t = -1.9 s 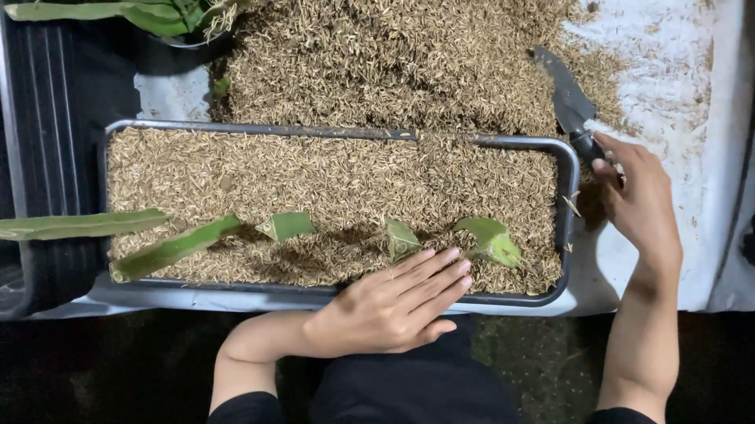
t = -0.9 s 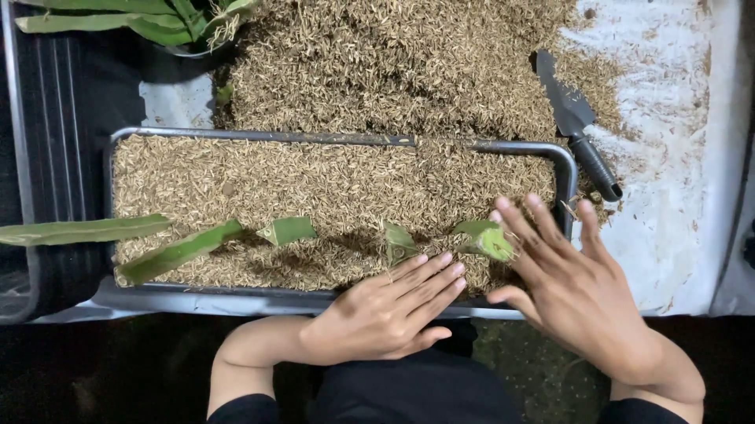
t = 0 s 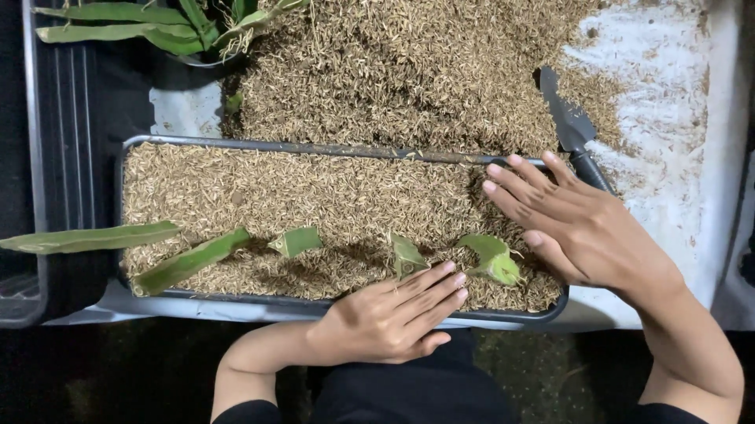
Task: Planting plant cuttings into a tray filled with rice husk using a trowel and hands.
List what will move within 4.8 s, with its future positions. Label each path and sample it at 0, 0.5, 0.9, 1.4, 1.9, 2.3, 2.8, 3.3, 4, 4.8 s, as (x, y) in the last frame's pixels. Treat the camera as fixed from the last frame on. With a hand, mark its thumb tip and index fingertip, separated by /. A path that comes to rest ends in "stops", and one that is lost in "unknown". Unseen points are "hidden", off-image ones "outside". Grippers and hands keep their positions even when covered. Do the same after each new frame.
black garden trowel: (574, 135) (574, 135) (574, 135) (574, 135) (581, 136) (705, 122) (610, 110) (535, 129) (361, 90) (482, 114)
right hand: (523, 241)/(488, 187) (501, 250)/(442, 194) (492, 225)/(429, 179) (534, 201)/(481, 143) (583, 164)/(602, 157) (715, 163)/(742, 159) (631, 145)/(647, 130) (581, 158)/(580, 121) (413, 101)/(402, 74) (533, 128)/(519, 96)

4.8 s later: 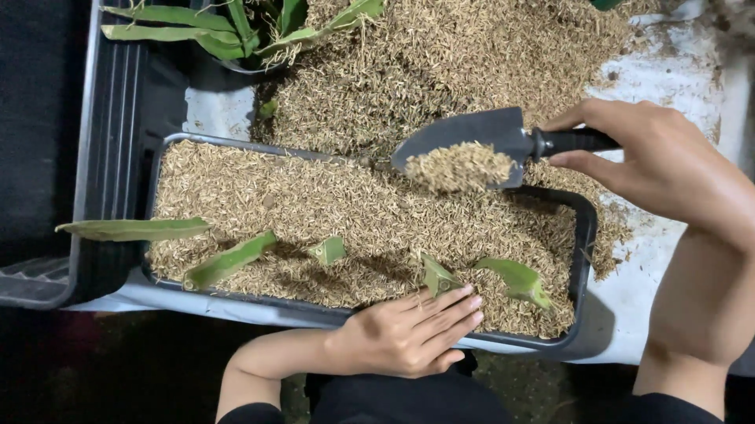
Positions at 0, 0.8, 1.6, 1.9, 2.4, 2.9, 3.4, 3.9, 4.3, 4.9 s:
black garden trowel: (510, 145) (529, 182) (599, 225) (639, 181) (586, 133) (607, 192) (630, 221) (590, 319) (581, 324) (615, 233)
left hand: (462, 354)/(478, 315) (466, 353)/(480, 315) (469, 349)/(481, 310) (469, 349)/(480, 312) (468, 347)/(481, 312) (451, 363)/(476, 326) (443, 367)/(468, 331) (438, 330)/(463, 299) (457, 337)/(477, 294) (458, 344)/(473, 309)
right hand: (558, 163)/(546, 131) (573, 196)/(560, 167) (643, 248)/(636, 205) (670, 202)/(687, 170) (603, 153)/(614, 136) (639, 212)/(636, 182) (661, 242)/(645, 227) (636, 353)/(617, 300) (635, 354)/(610, 303) unknown

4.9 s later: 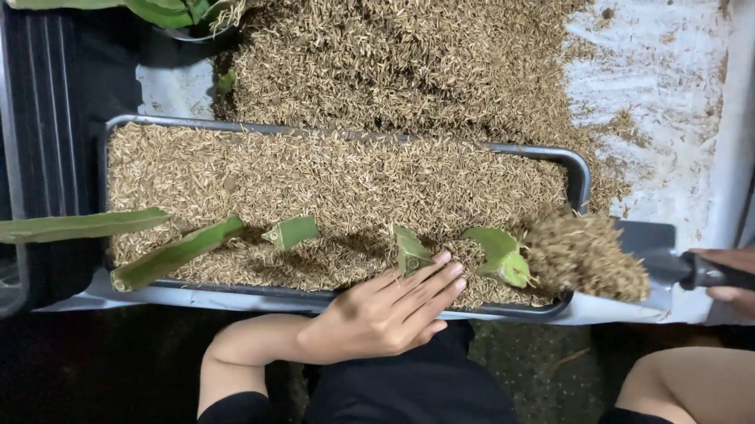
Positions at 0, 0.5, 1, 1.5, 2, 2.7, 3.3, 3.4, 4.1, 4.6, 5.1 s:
black garden trowel: (616, 186) (636, 129) (632, 116) stops
left hand: (448, 320)/(462, 282) (434, 329)/(437, 276) (456, 334)/(460, 270) (458, 334)/(464, 271) (446, 333)/(462, 282) (446, 323)/(460, 276) (457, 324)/(463, 272) (457, 323)/(463, 271) (461, 326)/(468, 269) (459, 320)/(469, 278) (456, 323)/(470, 281)

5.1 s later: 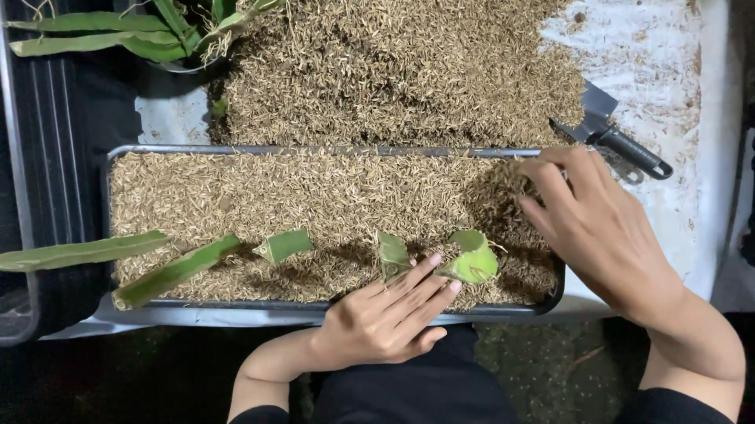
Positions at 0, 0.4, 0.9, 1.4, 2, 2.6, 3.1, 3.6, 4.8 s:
green cactus cutting with thin roots: (88, 22) (88, 22) (88, 22) (88, 22) (88, 22) (88, 22) (88, 22) (81, 26) (484, 3)
left hand: (444, 328)/(455, 286) (538, 311)/(533, 278) (550, 299)/(513, 276) (545, 297)/(518, 256) (549, 298)/(527, 245) (551, 305)/(527, 250) (542, 306)/(528, 272) (529, 294)/(527, 270) (545, 333)/(530, 258)
right hand: (519, 211)/(531, 183) (555, 227)/(522, 205) (510, 231)/(525, 203) (523, 212)/(538, 176) (527, 176)/(531, 162) outside (167, 23)/(106, 21) (117, 14)/outside (468, 19)/outside

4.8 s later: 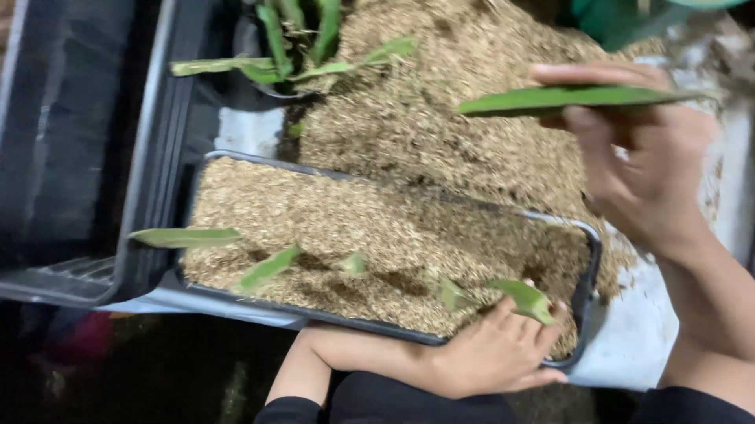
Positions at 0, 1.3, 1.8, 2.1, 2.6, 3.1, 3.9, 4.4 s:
green cactus cutting with thin roots: (578, 99) (596, 295) (587, 289) (588, 294) (615, 303) (609, 310) (602, 310) (599, 306)
left hand: (567, 381)/(559, 309) (572, 347)/(558, 330) (546, 370)/(537, 343) (546, 374)/(539, 338) (566, 350)/(571, 321) (568, 346)/(563, 328) (581, 344)/(588, 303) (578, 346)/(582, 303)
right hand: (563, 109)/(545, 82) (587, 304)/(571, 284) (579, 288)/(564, 278) (577, 297)/(565, 281) (592, 299)/(581, 277) (589, 314)/(581, 279) (585, 331)/(579, 275) (576, 319)/(570, 275)

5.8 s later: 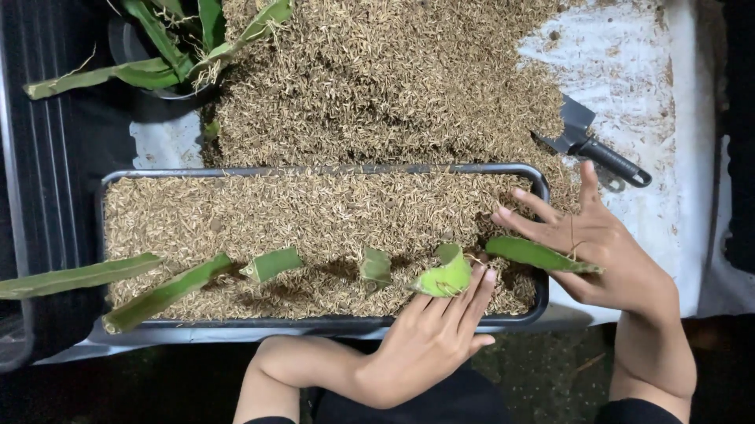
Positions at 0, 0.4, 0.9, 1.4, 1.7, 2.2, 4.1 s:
black garden trowel: (572, 138) (572, 138) (625, 125) (629, 253) (543, 164) (579, 143) (617, 309)
left hand: (495, 335)/(489, 274) (498, 342)/(504, 293) (505, 351)/(516, 316) (498, 357)/(513, 321) (499, 350)/(513, 319) (497, 351)/(511, 321) (471, 336)/(491, 313)
right hand: (541, 254)/(505, 226) (583, 173)/(611, 137) (649, 154)/(670, 151) (653, 288)/(670, 275) (564, 197)/(556, 176) (597, 168)/(613, 147) (678, 335)/(657, 296)

